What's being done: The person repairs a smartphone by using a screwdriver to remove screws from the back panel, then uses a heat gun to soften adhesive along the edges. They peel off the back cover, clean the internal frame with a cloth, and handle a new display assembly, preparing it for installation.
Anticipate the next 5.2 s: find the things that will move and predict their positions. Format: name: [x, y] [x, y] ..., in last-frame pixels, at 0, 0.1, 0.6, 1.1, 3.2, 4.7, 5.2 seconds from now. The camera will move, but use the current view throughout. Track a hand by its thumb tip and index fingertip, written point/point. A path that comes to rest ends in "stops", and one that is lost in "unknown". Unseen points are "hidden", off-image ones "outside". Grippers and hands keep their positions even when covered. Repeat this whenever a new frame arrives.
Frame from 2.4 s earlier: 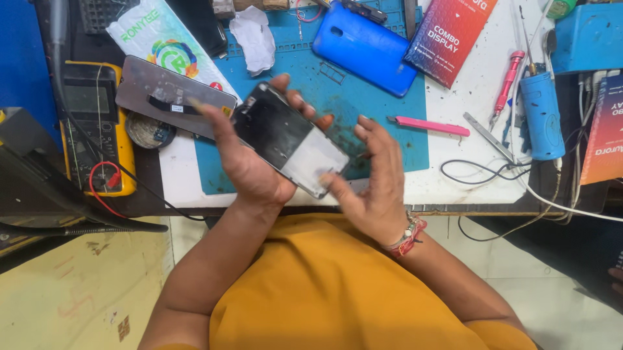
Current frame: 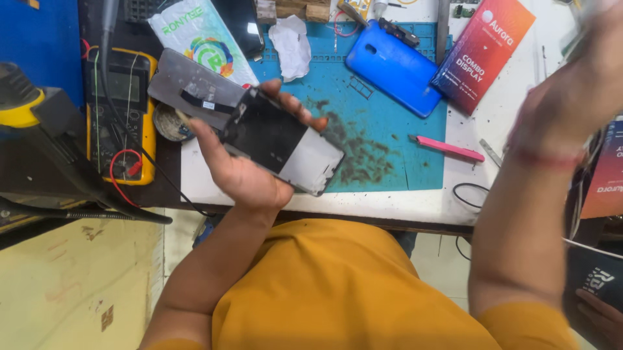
black and silver phone frame: [283, 142] [281, 132] [285, 131] [291, 137] [300, 166] [329, 159] [335, 140]
grey cleaning cloth: hidden [452, 100] [334, 170] [348, 161] hidden [329, 147] [311, 152]
left hand: [184, 125]/[274, 95] [181, 113]/[268, 81] [196, 109]/[267, 82] [217, 115]/[284, 100] [223, 128]/[303, 108] [288, 130]/[352, 119] [285, 109]/[353, 107]
right hand: [515, 50]/[538, 22] [460, 113]/[477, 92] [331, 185]/[330, 173] [346, 172]/[345, 170] [498, 19]/[502, 2] [323, 165]/[324, 156] [327, 174]/[324, 166]

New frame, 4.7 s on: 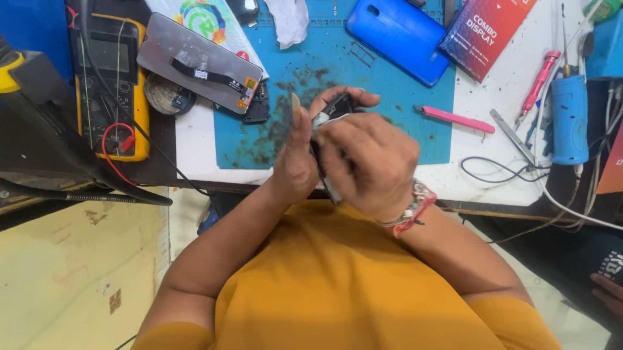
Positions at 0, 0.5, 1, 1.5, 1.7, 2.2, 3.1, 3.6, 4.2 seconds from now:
black and silver phone frame: [329, 136] [335, 116] [322, 105] [298, 94] [296, 103] [302, 121] [328, 136] [297, 128] [309, 132]
grey cleaning cloth: [329, 124] [317, 128] [331, 147] [349, 134] [342, 167] [363, 132] [352, 97] [465, 115] [465, 115]
red Aurora combo display box: [486, 26] [486, 26] [486, 26] [486, 26] [486, 26] [486, 26] [486, 26] [486, 26] [550, 22]
left hand: [285, 104]/[353, 94] [281, 82]/[354, 80] [261, 56]/[330, 57] [231, 66]/[297, 47] [228, 78]/[289, 47] [241, 87]/[301, 66] [284, 98]/[332, 84] [222, 96]/[284, 74] [279, 95]/[309, 74]
right hand: [323, 142]/[323, 132] [327, 152]/[324, 144] [330, 166]/[322, 155] [341, 148]/[347, 141] [336, 152]/[344, 147] [353, 134]/[360, 129] [349, 118]/[354, 108] [526, 91]/[541, 99] [604, 39]/[594, 36]

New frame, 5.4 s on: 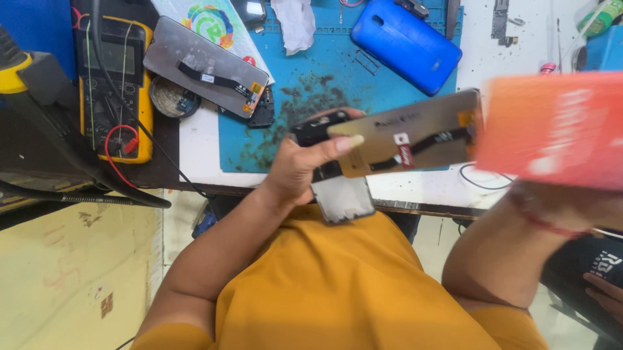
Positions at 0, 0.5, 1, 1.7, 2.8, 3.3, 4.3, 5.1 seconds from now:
black and silver phone frame: [333, 167] [300, 154] [311, 163] [309, 163] [314, 160] [309, 161] [304, 153] [310, 135]
red Aurora combo display box: [555, 128] [492, 37] stops
new gold-backed display assembly: [407, 134] [359, 105] [370, 113] [371, 116] [365, 126] [364, 133] [359, 124] [393, 145]
small red and white sticker: [404, 150] [364, 117] [376, 124] [378, 116] [377, 157] [364, 162] hidden hidden
left hand: [347, 143]/[357, 116] [313, 129]/[307, 103] [325, 145]/[321, 117] [329, 145]/[325, 118] [319, 127]/[319, 105] [317, 131]/[316, 107] [307, 121]/[305, 98] [327, 131]/[336, 97]
right hand: [585, 170]/[596, 73] [368, 137]/[389, 121] [377, 131]/[395, 121] [368, 130]/[385, 121] [377, 155]/[394, 172] [357, 164]/[379, 175] [504, 144]/[507, 144] [461, 151]/[392, 146]

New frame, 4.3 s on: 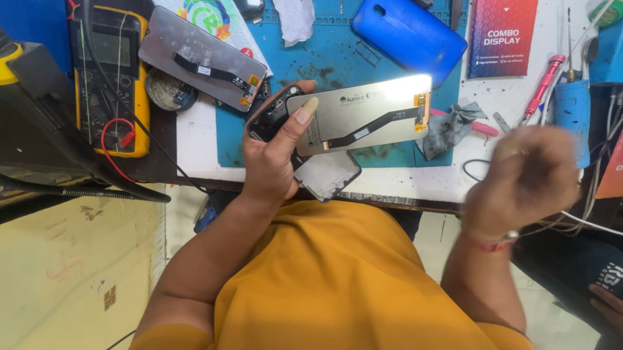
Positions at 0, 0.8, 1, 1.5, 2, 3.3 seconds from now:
black and silver phone frame: [304, 146] [308, 126] [290, 109] [267, 93] [269, 91] [293, 107]
new gold-backed display assembly: [360, 116] [396, 137] [384, 136] [377, 134] [370, 136] [309, 110]
left hand: [306, 112]/[305, 88] [326, 123]/[336, 87] [204, 66]/[282, 41] [157, 71]/[239, 23] [172, 71]/[247, 26] [227, 104]/[303, 62]
right hand: [513, 137]/[516, 137] [467, 144]/[395, 139] [396, 193]/[402, 139] [395, 187]/[420, 129] [391, 185]/[418, 129] [326, 167]/[335, 113]

